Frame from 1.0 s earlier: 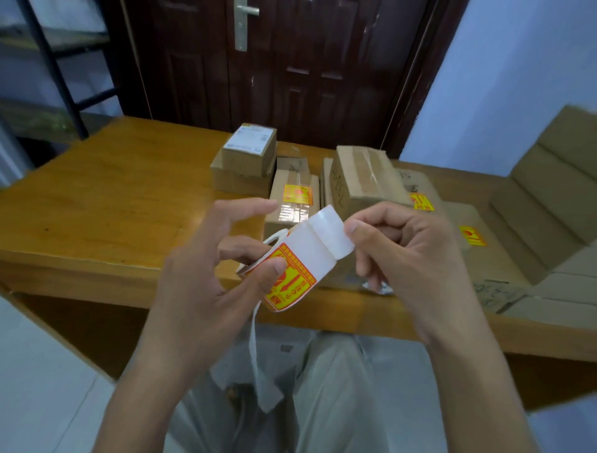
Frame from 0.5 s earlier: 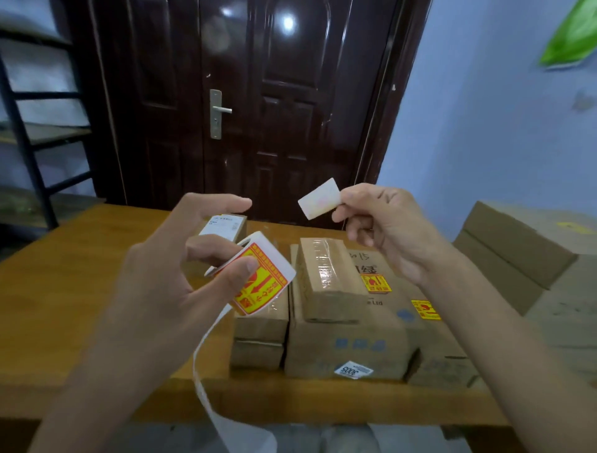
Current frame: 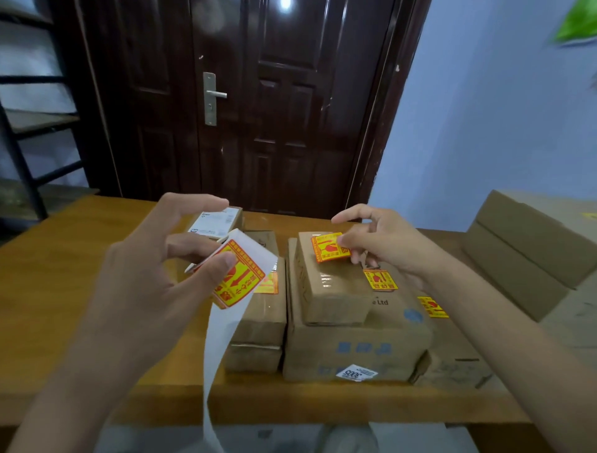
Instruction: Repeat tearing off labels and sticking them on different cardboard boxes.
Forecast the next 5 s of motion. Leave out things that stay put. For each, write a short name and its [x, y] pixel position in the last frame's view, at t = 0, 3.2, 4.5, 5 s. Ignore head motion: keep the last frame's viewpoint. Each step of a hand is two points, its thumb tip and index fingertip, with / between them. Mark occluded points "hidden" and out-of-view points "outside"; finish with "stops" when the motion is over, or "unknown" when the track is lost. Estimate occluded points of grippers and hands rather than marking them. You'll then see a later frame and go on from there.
roll of yellow-red labels: [235, 269] [328, 303] [86, 340] [243, 312]
cardboard box with white shipping label: [215, 224] [215, 224] [249, 197] [325, 269]
yellow-red fragile sticker: [330, 247] [445, 294] stops
left hand: [239, 265]/[230, 213] [336, 290]/[329, 245] [92, 333]/[82, 279] [244, 294]/[234, 254]
right hand: [338, 239]/[333, 223] [450, 302]/[443, 271] [229, 189]/[253, 175] [305, 271]/[330, 242]

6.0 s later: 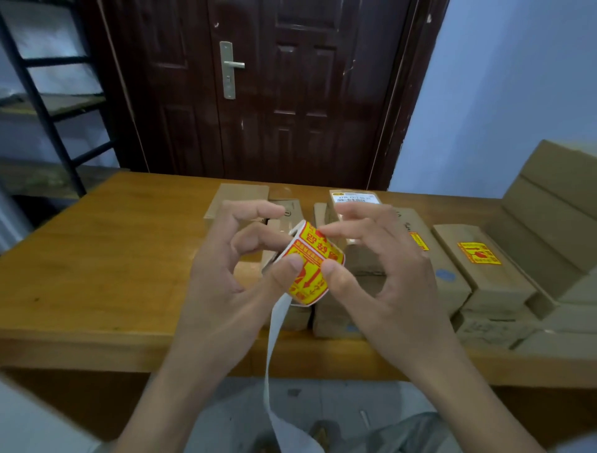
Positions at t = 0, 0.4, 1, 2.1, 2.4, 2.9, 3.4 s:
roll of yellow-red labels: [306, 262] [303, 260] [294, 267] [289, 208] [285, 207] [287, 212] [284, 214]
yellow-red fragile sticker: hidden hidden [313, 258] [360, 189] [369, 203] [365, 208] [363, 208]
left hand: [303, 257]/[282, 214] [311, 258]/[308, 230] [315, 267]/[288, 239] [290, 206]/[280, 193] [289, 207]/[280, 182] [290, 216]/[291, 191] [283, 216]/[277, 198]
right hand: [329, 257]/[323, 229] [315, 263]/[324, 235] [319, 269]/[316, 257] [381, 185]/[377, 188] [385, 178]/[374, 192] [376, 191]/[374, 195] [372, 196]/[368, 198]

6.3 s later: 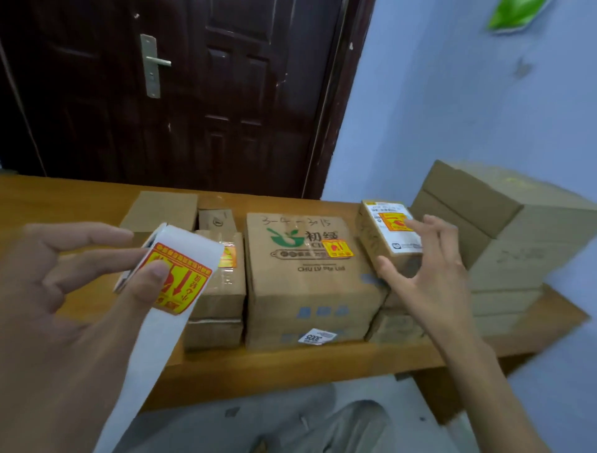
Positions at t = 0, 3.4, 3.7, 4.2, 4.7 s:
small printed cardboard box: [216, 221] [301, 244] stops

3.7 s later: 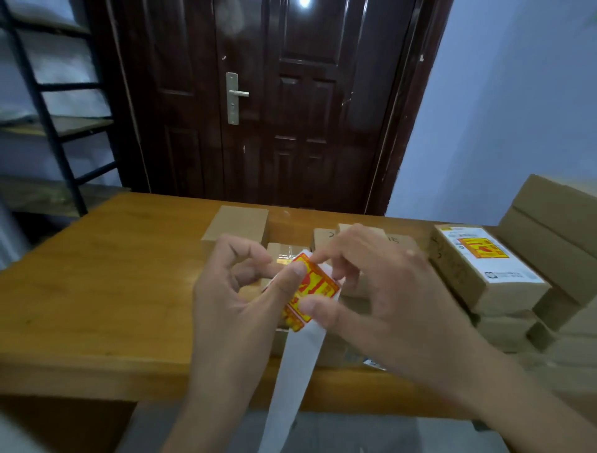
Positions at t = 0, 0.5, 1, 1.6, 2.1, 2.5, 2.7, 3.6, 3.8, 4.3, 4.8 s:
roll of yellow-red labels: [304, 290] [297, 274] [295, 278] [298, 289] [303, 268] [299, 265] [302, 266] [296, 269] [293, 269] [287, 277] [283, 277]
small printed cardboard box: [362, 238] [362, 238] [362, 238] [362, 238] [362, 238] [362, 238] [362, 238] [362, 238] [362, 238] [366, 259] [403, 262]
yellow-red fragile sticker: hidden hidden [315, 262] [320, 267] [360, 206] [368, 233] [362, 242] [364, 247] [365, 248] [360, 247] [406, 249]
left hand: [302, 268]/[273, 263] [303, 292]/[269, 213] [306, 297]/[280, 218] [305, 315]/[289, 240] [313, 300]/[292, 218] [306, 296]/[290, 221] [309, 297]/[291, 224] [302, 293]/[281, 225] [299, 295]/[277, 225] [288, 298]/[263, 229] [286, 297]/[252, 223]
right hand: [303, 295]/[314, 270] [323, 256]/[305, 233] [308, 273]/[313, 254] [329, 264]/[326, 267] [382, 194]/[376, 197] [389, 208]/[377, 221] [375, 228]/[370, 225] [366, 237]/[366, 228] [365, 238]/[368, 232] [349, 285]/[369, 257] [414, 294]/[415, 266]

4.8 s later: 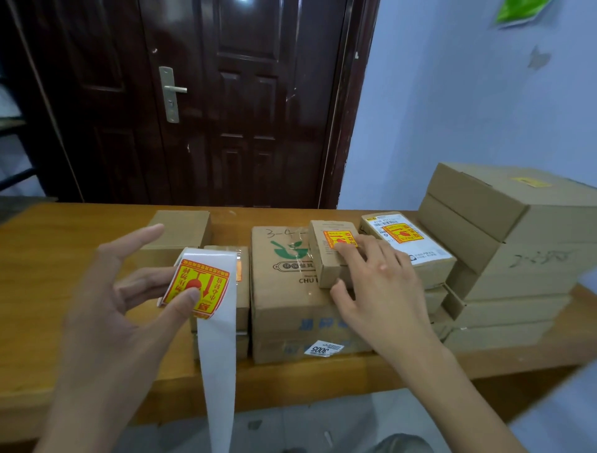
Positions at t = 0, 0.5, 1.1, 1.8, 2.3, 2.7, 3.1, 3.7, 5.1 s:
roll of yellow-red labels: [201, 281] [55, 283] outside [24, 291] [157, 280] [180, 283] [204, 269] [195, 290] hidden
plain wide cardboard box: [175, 235] [175, 235] [170, 241] [196, 206] [262, 257] [275, 252] stops
yellow-red fragile sticker: hidden hidden hidden hidden hidden hidden hidden [231, 268] [272, 208]
left hand: [205, 301]/[161, 229] [72, 303]/outside outside [54, 306]/outside [173, 306]/[126, 238] [179, 275]/[145, 224] [202, 281]/[176, 229] [216, 295]/[179, 241] unknown
right hand: [342, 282]/[343, 255] [194, 235]/[198, 215] [125, 240]/[180, 213] [145, 189]/[192, 168] [213, 249]/[266, 224] [168, 319]/[173, 251] [195, 299]/[213, 242] [210, 282]/[221, 265] [284, 203]/[280, 199]

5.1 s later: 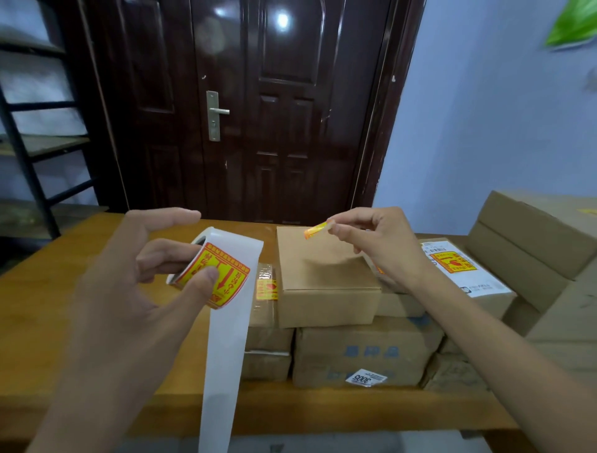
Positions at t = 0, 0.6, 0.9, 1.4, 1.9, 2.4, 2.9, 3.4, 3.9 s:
roll of yellow-red labels: hidden [230, 284] [234, 287] [242, 291] [242, 295] [247, 304] [219, 279] [195, 178] [169, 186]
yellow-red fragile sticker: [317, 230] [320, 244] [320, 246] [320, 252] stops
right hand: [334, 226]/[330, 222] [334, 242]/[325, 236] [333, 252]/[325, 242] [344, 245]/[323, 248] [340, 258]/[317, 243] [339, 258]/[318, 242] [329, 259]/[314, 239] [220, 197]/[215, 191] [166, 184]/[166, 174]

